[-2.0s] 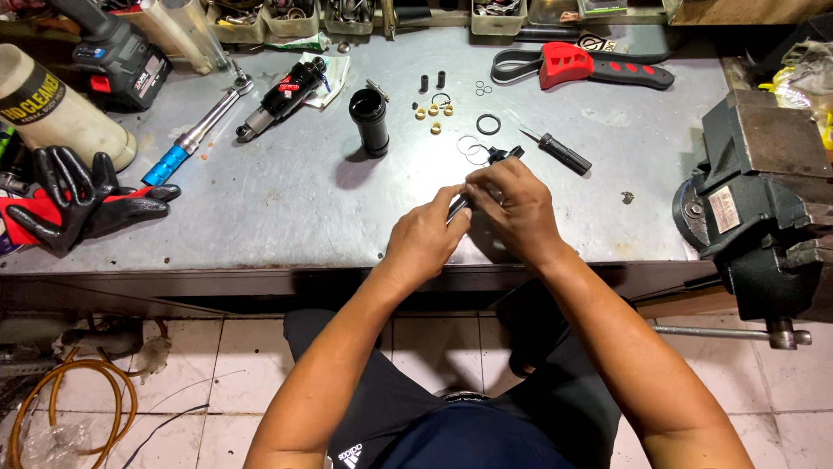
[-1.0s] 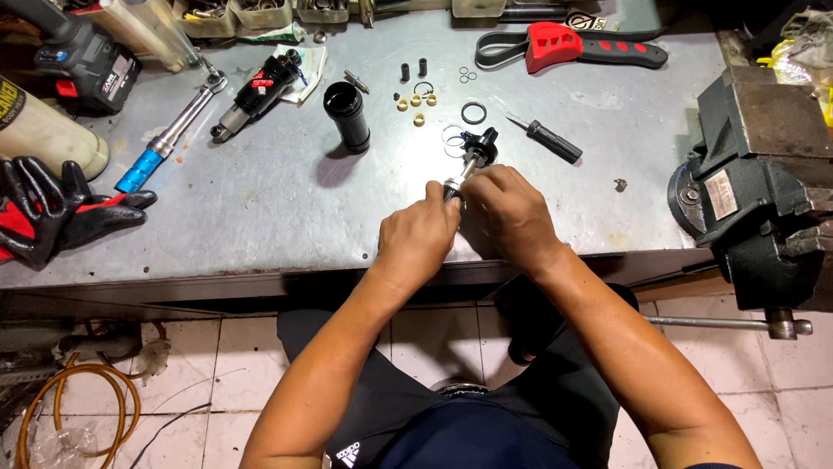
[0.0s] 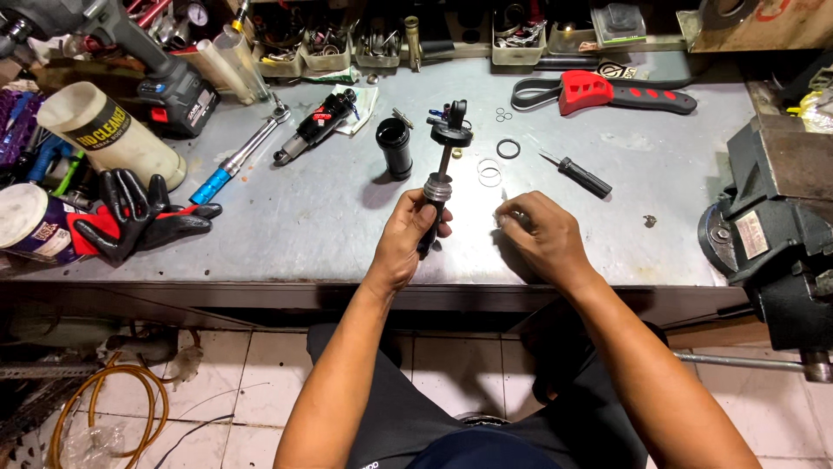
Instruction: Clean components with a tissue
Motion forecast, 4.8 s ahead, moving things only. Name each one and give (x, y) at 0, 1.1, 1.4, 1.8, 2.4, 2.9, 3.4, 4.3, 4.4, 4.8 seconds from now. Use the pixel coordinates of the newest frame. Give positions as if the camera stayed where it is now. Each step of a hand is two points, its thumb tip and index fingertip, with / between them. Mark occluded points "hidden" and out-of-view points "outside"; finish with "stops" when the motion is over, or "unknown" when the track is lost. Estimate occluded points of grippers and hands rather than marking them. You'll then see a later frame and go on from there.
shock absorber damper with silver shaft: (439, 186) (453, 195) (464, 201) (473, 208) (473, 209) (474, 207) (451, 200) (458, 203) (465, 205) (458, 210)
small crumpled white tissue: (502, 215) (500, 211) hidden hidden hidden hidden (511, 211) (479, 219) stops
left hand: (432, 206)/(437, 196) (451, 221)/(437, 201) (457, 228)/(443, 204) (469, 233)/(454, 208) (468, 234)/(456, 211) (467, 228)/(471, 188) (436, 217)/(443, 187) (454, 224)/(452, 190) (455, 226)/(457, 197) (447, 223)/(457, 204)
right hand: (502, 218)/(499, 212) (499, 206)/(498, 198) (468, 206)/(468, 198) (483, 203)/(475, 192) (484, 208)/(476, 201) (504, 192)/(496, 184) (513, 217)/(510, 208) (465, 213)/(463, 204) (472, 216)/(470, 208) (473, 221)/(473, 213)

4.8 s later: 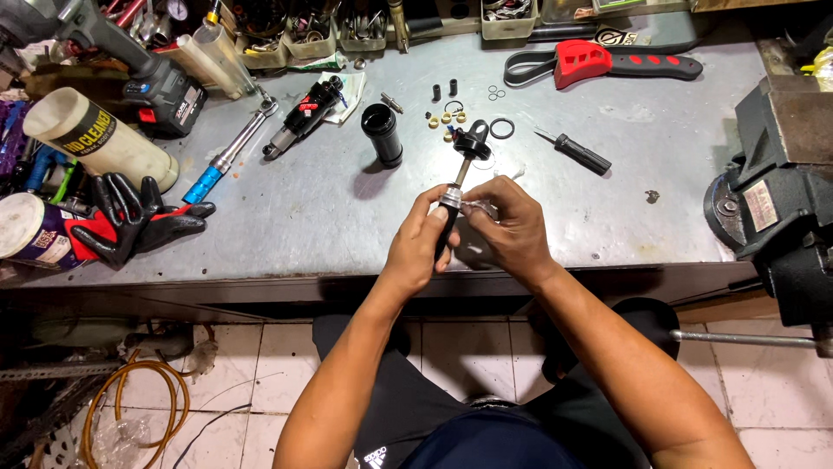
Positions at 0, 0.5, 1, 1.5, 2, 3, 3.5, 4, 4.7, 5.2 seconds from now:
shock absorber damper with silver shaft: (453, 195) (458, 193) (486, 183) (481, 185) (478, 182) (479, 194) (483, 200) (485, 197) (487, 202) (484, 186)
small crumpled white tissue: (479, 208) (488, 203) (507, 194) (509, 193) (510, 191) (499, 206) (495, 207) (517, 200) (493, 219) (503, 208)
left hand: (441, 209)/(451, 189) (449, 213)/(453, 199) (478, 204)/(471, 175) (468, 196)/(478, 215) (464, 196)/(477, 205) (472, 205)/(477, 233) (480, 224)/(463, 224) (475, 208)/(467, 210) (486, 219)/(470, 217) (479, 203)/(461, 204)
right hand: (467, 206)/(466, 199) (476, 202)/(476, 191) (496, 191)/(498, 181) (497, 191)/(502, 181) (498, 187)/(500, 179) (492, 211)/(493, 198) (487, 213)/(491, 202) (507, 198)/(508, 188) (499, 208)/(490, 204) (508, 212)/(498, 200)

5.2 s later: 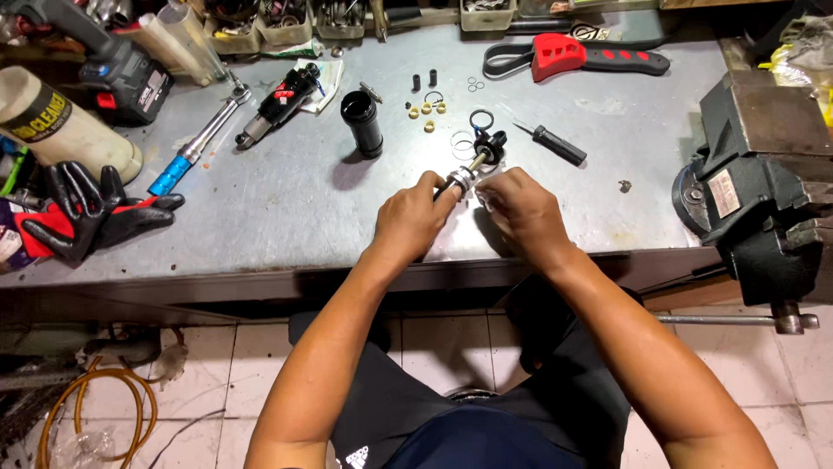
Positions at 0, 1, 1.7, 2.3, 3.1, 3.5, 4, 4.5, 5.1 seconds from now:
shock absorber damper with silver shaft: (463, 176) (455, 181) (432, 159) (403, 158) (412, 164) (412, 166) (433, 149) stops
small crumpled white tissue: (483, 198) hidden (484, 189) (475, 188) (463, 187) (495, 162) (531, 166) (530, 167) (537, 166)
left hand: (459, 193)/(441, 195) (453, 198)/(438, 198) (431, 176)/(428, 185) (385, 167)/(410, 176) (419, 187)/(402, 171) (419, 187)/(404, 173) (430, 176)/(418, 154) (428, 178)/(420, 152) (386, 138)/(348, 120)
right hand: (487, 203)/(478, 190) (470, 192)/(455, 185) (484, 179)/(480, 186) (455, 192)/(455, 182) (447, 150)/(449, 144) (491, 162)/(489, 170) (529, 162)/(535, 180) (527, 165)/(534, 178) (536, 164)/(540, 179)

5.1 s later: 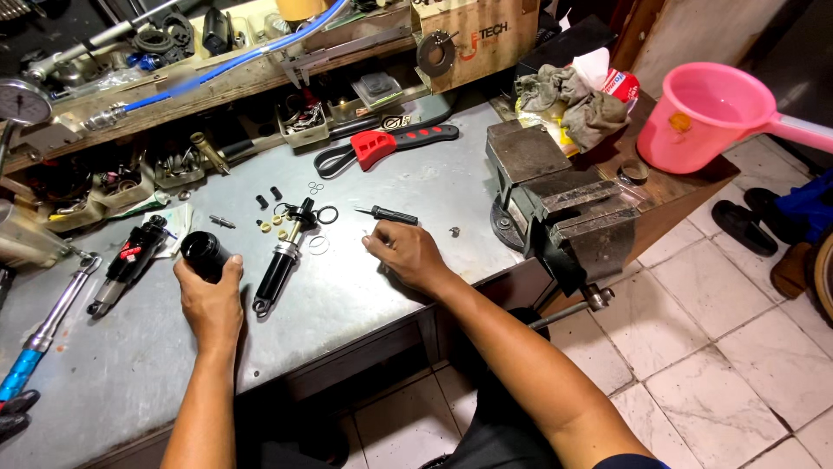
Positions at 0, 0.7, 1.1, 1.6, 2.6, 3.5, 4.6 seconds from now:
black cylindrical air sleeve: (204, 258) (231, 279) (244, 274) (291, 321) (297, 336) (298, 337) (227, 362)
small crumpled white tissue: (368, 241) (370, 238) (371, 246) (375, 253) (331, 338) (318, 353) (355, 266)
left hand: (239, 259)/(197, 255) (238, 274)/(211, 257) (250, 278)/(220, 257) (303, 336)/(283, 298) (318, 348)/(304, 317) (315, 353)/(297, 317) (271, 351)/(224, 328)
right hand: (366, 240)/(377, 250) (365, 237)/(375, 245) (373, 244)/(365, 227) (374, 255)/(368, 248) (338, 329)/(331, 327) (327, 344)/(323, 339) (351, 270)/(351, 263)

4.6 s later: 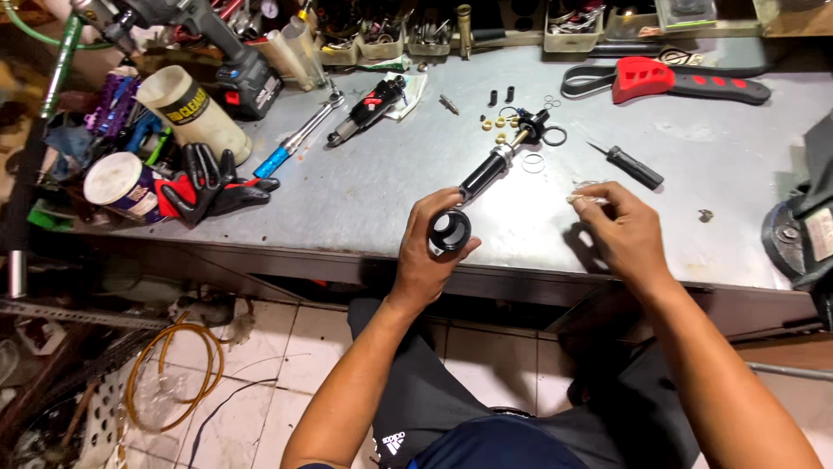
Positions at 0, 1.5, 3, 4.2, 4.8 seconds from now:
black cylindrical air sleeve: (448, 231) (469, 217) (493, 223) (501, 218) (500, 223)
small crumpled white tissue: (582, 201) (522, 236) hidden hidden hidden
left hand: (481, 241)/(457, 200) (434, 196)/(483, 202) (498, 225)/(511, 212) (513, 218)/(520, 207) (509, 229)/(514, 190)
right hand: (576, 203)/(578, 196) (530, 245)/(533, 237) (507, 269)/(503, 259) (524, 248)/(518, 246) (529, 246)/(513, 252)

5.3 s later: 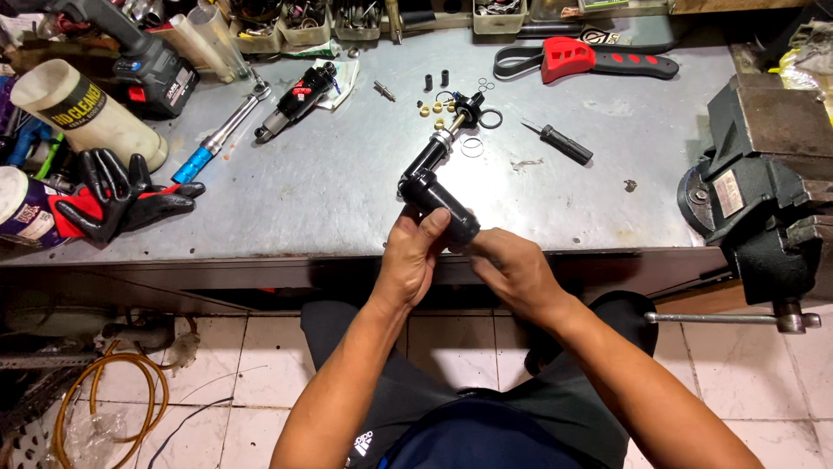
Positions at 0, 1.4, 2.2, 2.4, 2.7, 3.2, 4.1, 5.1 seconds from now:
black cylindrical air sleeve: (439, 207) (417, 186) (419, 178) (419, 182) (426, 181) (441, 208) (440, 214) (455, 212)
small crumpled white tissue: hidden (514, 184) hidden hidden hidden (503, 205) (459, 219) (493, 205)
left hand: (445, 209)/(447, 199) (407, 179)/(433, 178) (418, 174)/(427, 179) (424, 178)/(428, 181) (424, 181)/(417, 168) (460, 226)/(456, 184) (455, 228)/(451, 188) (471, 231)/(459, 198)
right hand: (468, 250)/(456, 245) (506, 184)/(502, 172) (461, 200)/(448, 198) (458, 205)/(449, 203) (453, 209)/(455, 206) (491, 216)/(492, 203) (460, 220)/(455, 216) (469, 200)/(474, 213)

